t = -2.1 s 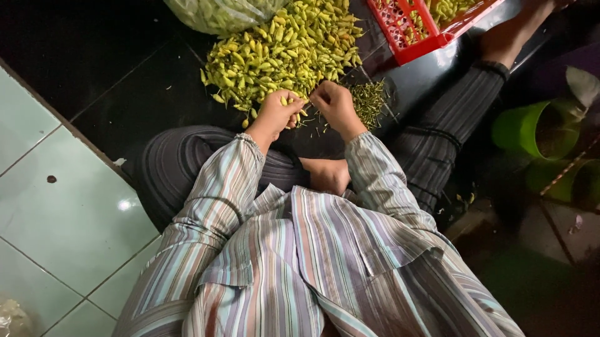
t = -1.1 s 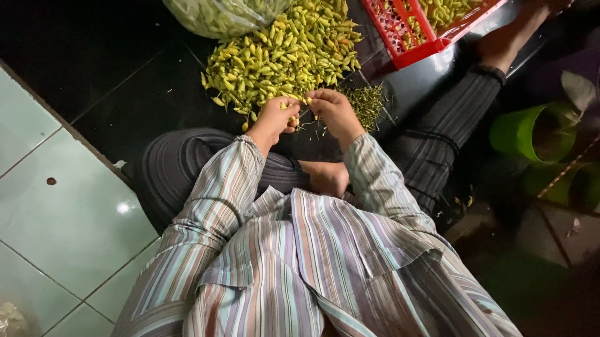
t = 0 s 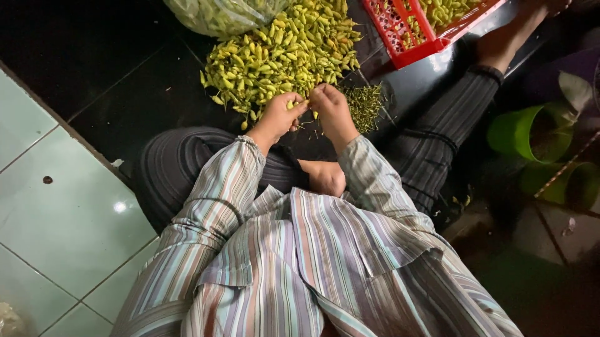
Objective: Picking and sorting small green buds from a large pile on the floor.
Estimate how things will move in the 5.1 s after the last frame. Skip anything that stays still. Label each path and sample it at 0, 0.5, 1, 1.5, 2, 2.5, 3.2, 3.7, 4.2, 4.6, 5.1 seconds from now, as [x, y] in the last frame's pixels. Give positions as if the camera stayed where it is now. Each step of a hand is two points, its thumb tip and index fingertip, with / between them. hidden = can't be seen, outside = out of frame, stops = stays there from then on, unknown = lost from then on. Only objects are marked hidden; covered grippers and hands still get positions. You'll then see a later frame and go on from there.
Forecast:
left hand: [307, 103]/[306, 104] [297, 93]/[300, 98] [304, 102]/[304, 102] [305, 105]/[302, 107] [293, 85]/[294, 93] [293, 96]/[295, 97] [293, 97]/[295, 100] [290, 90]/[292, 88] [296, 97]/[297, 97] [301, 102]/[301, 103] [286, 88]/[290, 87]
right hand: [315, 90]/[317, 99] [315, 108]/[324, 107] [316, 106]/[315, 102] [310, 96]/[311, 98] [298, 121]/[304, 116] [303, 116]/[306, 112] [318, 96]/[324, 99] [294, 129]/[291, 117] [308, 109]/[307, 104] [307, 102]/[310, 101] [298, 133]/[299, 124]

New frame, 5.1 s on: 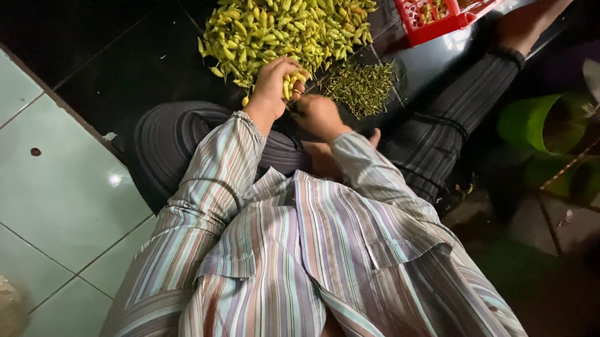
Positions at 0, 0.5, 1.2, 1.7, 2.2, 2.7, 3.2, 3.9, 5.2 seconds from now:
handful of green chilies: [289, 85] [293, 90] [299, 90] [294, 86] [289, 80] [294, 91] [296, 93] [283, 97] hidden
small green chili: [294, 114] [314, 85] [301, 89] hidden hidden hidden hidden hidden hidden
left hand: [293, 68]/[297, 66] [304, 82]/[306, 78] [308, 94]/[308, 90] [299, 94]/[297, 96] [297, 63]/[292, 67] [303, 83]/[308, 77] [307, 85]/[307, 83] [294, 83]/[294, 88] [223, 38]/[229, 37]
right hand: [302, 117]/[303, 107] [312, 90]/[316, 89] [310, 83]/[313, 91] [316, 91]/[323, 93] [285, 106]/[285, 101] [316, 79]/[320, 73] [317, 74]/[319, 80] [347, 88]/[353, 79] [335, 88]/[333, 82]

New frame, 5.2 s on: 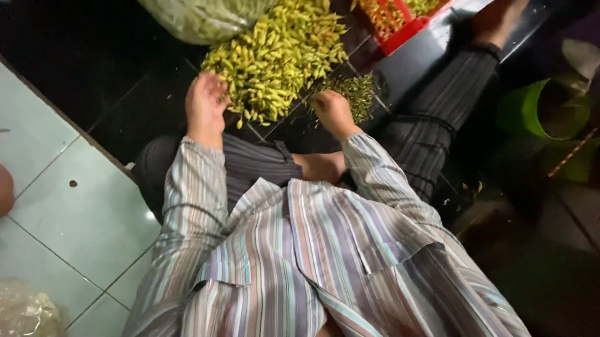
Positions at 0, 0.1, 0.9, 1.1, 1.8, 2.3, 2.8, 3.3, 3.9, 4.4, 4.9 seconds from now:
left hand: [204, 77]/[210, 75] [214, 67]/[218, 65] [264, 76]/[264, 82] [288, 100]/[289, 107] [291, 108]/[290, 107] [291, 106]/[289, 105] [269, 86]/[275, 84] [289, 106]/[287, 107] [266, 82]/[269, 82] [270, 83]/[271, 86] [288, 97]/[281, 94]
right hand: [315, 106]/[313, 101] [301, 114]/[298, 110] [290, 103]/[292, 99] [295, 101]/[296, 101] [297, 103]/[301, 107] [297, 100]/[300, 102] [302, 112]/[303, 111] [293, 110]/[293, 110] [291, 103]/[290, 97] [288, 97]/[289, 88] [286, 88]/[285, 84]

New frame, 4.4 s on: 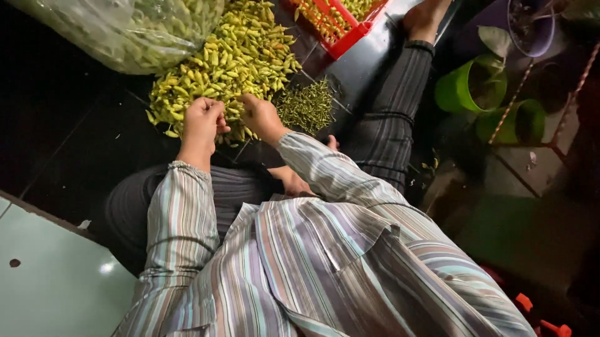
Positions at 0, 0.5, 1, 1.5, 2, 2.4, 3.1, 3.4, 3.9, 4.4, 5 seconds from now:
left hand: [221, 104]/[222, 107] [242, 114]/[235, 112] [242, 117]/[240, 120] [228, 111]/[230, 118] [223, 101]/[231, 111] [228, 107]/[235, 108] [238, 110]/[238, 112] [239, 112]/[241, 117] [230, 104]/[231, 112] [217, 104]/[223, 105] [240, 113]/[238, 119]
right hand: [243, 114]/[242, 104] [236, 106]/[235, 102] [241, 109]/[247, 116] [253, 119]/[254, 115] [246, 110]/[250, 110] [260, 107]/[263, 103] [256, 96]/[256, 100] [246, 105]/[248, 107] [276, 114]/[276, 105] [243, 119]/[241, 119] [244, 106]/[245, 108]

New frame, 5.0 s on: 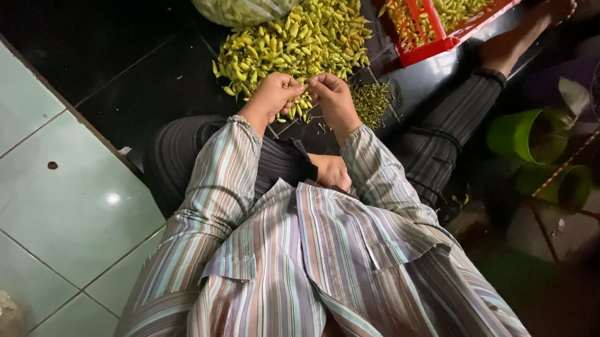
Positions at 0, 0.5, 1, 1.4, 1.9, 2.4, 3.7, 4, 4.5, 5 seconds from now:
left hand: [303, 87]/[299, 92] [296, 73]/[297, 78] [295, 74]/[299, 83] [307, 105]/[305, 107] [304, 103]/[302, 103] [304, 90]/[305, 93] [302, 87]/[304, 85] [298, 77]/[298, 77] [309, 100]/[305, 100] [310, 104]/[306, 105]
right hand: [311, 81]/[311, 84] [320, 111]/[322, 108] [306, 111]/[306, 105] [311, 109]/[313, 106] [312, 103]/[317, 107] [337, 109]/[337, 98] [333, 105]/[331, 100] [306, 101]/[307, 99] [319, 96]/[321, 98] [331, 86]/[333, 89]

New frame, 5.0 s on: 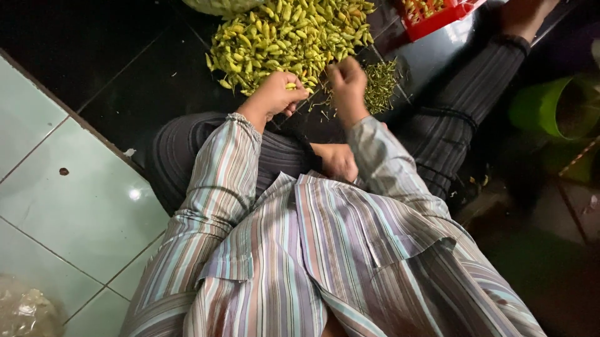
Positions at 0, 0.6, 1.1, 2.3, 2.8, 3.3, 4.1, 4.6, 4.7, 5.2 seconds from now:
handful of green chilies: [291, 87] [290, 88] [290, 90] [284, 83] [283, 80] [286, 90] [287, 79] [288, 93] [287, 93] [287, 103]
left hand: [307, 92]/[303, 94] [296, 75]/[299, 78] [299, 81]/[301, 81] [290, 68]/[293, 66] [288, 69]/[292, 71] [296, 84]/[297, 80] [292, 64]/[293, 71] [296, 78]/[296, 76] [294, 79]/[296, 77] [302, 91]/[299, 93]
right hand: [329, 71]/[331, 75] [310, 84]/[310, 79] [315, 84]/[317, 82] [296, 95]/[293, 81] [295, 93]/[296, 88] [308, 88]/[310, 85] [312, 102]/[317, 93] [300, 115]/[301, 110] [305, 112]/[306, 111] [308, 101]/[308, 99]

